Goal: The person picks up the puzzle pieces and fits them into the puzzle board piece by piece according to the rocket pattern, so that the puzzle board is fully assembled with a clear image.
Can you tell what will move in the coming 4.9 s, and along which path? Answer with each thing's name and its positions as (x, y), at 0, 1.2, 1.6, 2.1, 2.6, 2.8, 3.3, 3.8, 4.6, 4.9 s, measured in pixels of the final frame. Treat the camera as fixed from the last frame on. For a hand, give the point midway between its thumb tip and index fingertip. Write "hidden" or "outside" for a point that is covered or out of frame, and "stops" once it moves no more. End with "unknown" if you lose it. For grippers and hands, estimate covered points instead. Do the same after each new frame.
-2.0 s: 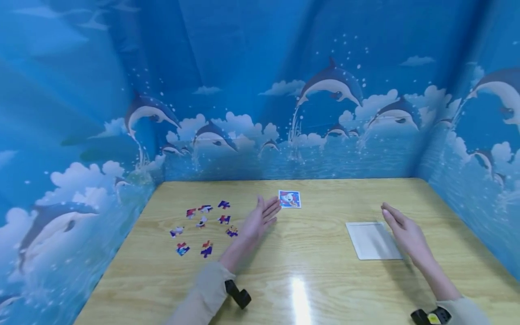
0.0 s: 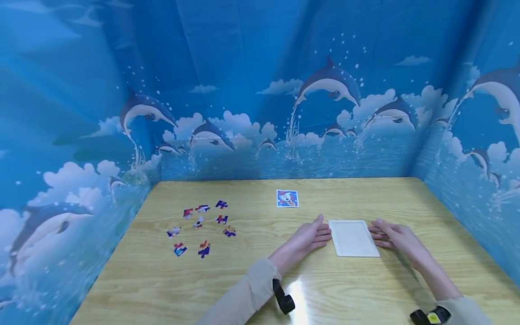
white square puzzle board: (353, 238) (321, 235) (311, 234) (297, 234) (291, 235) stops
left hand: (325, 222) (296, 219) (286, 219) (272, 220) (265, 221) (263, 219) (247, 207) (204, 194) (187, 212) (185, 212)
right hand: (375, 223) (342, 222) (331, 221) (317, 221) (310, 223) (311, 222) (308, 222) (305, 234) stops

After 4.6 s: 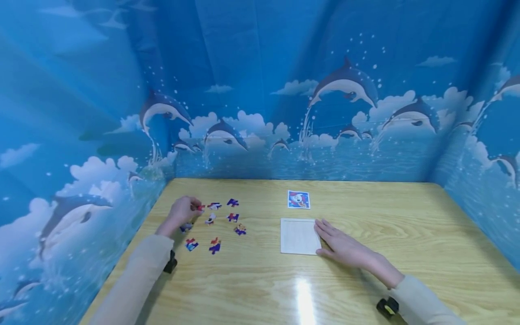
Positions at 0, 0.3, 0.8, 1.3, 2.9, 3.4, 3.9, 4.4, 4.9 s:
red corner puzzle piece: (200, 209) (198, 207) (202, 203) (222, 198) (285, 223) (288, 223) stops
left hand: (200, 209) (198, 209) (199, 200) (219, 197) (284, 219) (289, 222) (290, 226) (285, 213) (268, 196)

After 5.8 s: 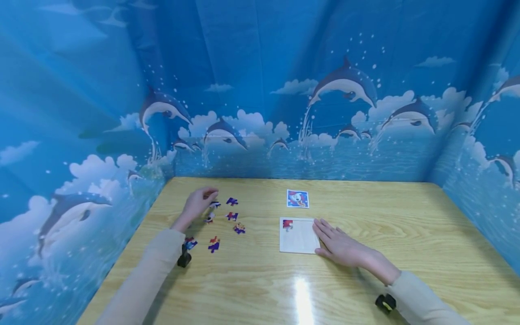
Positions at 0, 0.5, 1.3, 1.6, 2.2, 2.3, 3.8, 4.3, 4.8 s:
white and navy edge puzzle piece: (215, 205) (215, 205) (214, 202) (220, 198) (238, 195) (244, 195) (298, 220) (299, 224) (299, 224)
left hand: (216, 192) (210, 201) (209, 199) (214, 196) (233, 192) (238, 192) (293, 217) (295, 221) (296, 223)

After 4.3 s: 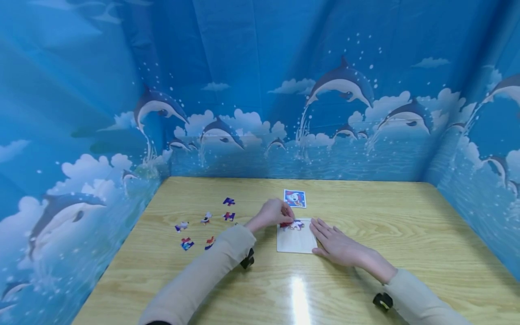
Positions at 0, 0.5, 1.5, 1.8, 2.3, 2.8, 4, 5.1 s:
dark blue corner puzzle piece: (229, 201) (229, 201) (229, 201) (229, 201) (229, 201) (228, 200) (264, 198) (302, 217)
left hand: (293, 221) (293, 223) (251, 186) (237, 191) (228, 198) (227, 200) (261, 199) (302, 211)

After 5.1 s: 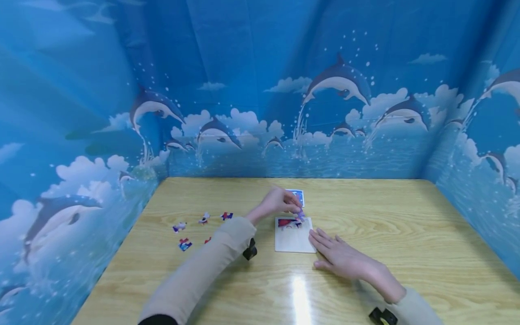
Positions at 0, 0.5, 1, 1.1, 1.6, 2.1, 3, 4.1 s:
dark blue corner puzzle piece: (300, 216) (306, 225) stops
left hand: (300, 210) (309, 219) (308, 219) (307, 220) (307, 216) (293, 200) (209, 191) (174, 230)

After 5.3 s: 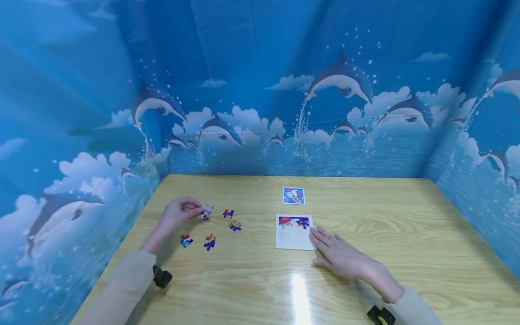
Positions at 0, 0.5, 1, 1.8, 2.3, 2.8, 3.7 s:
white and purple edge puzzle piece: (206, 209) (231, 209) (256, 217) (284, 228) stops
left hand: (200, 208) (225, 208) (251, 214) (280, 225) (282, 227) (281, 228) (246, 194)

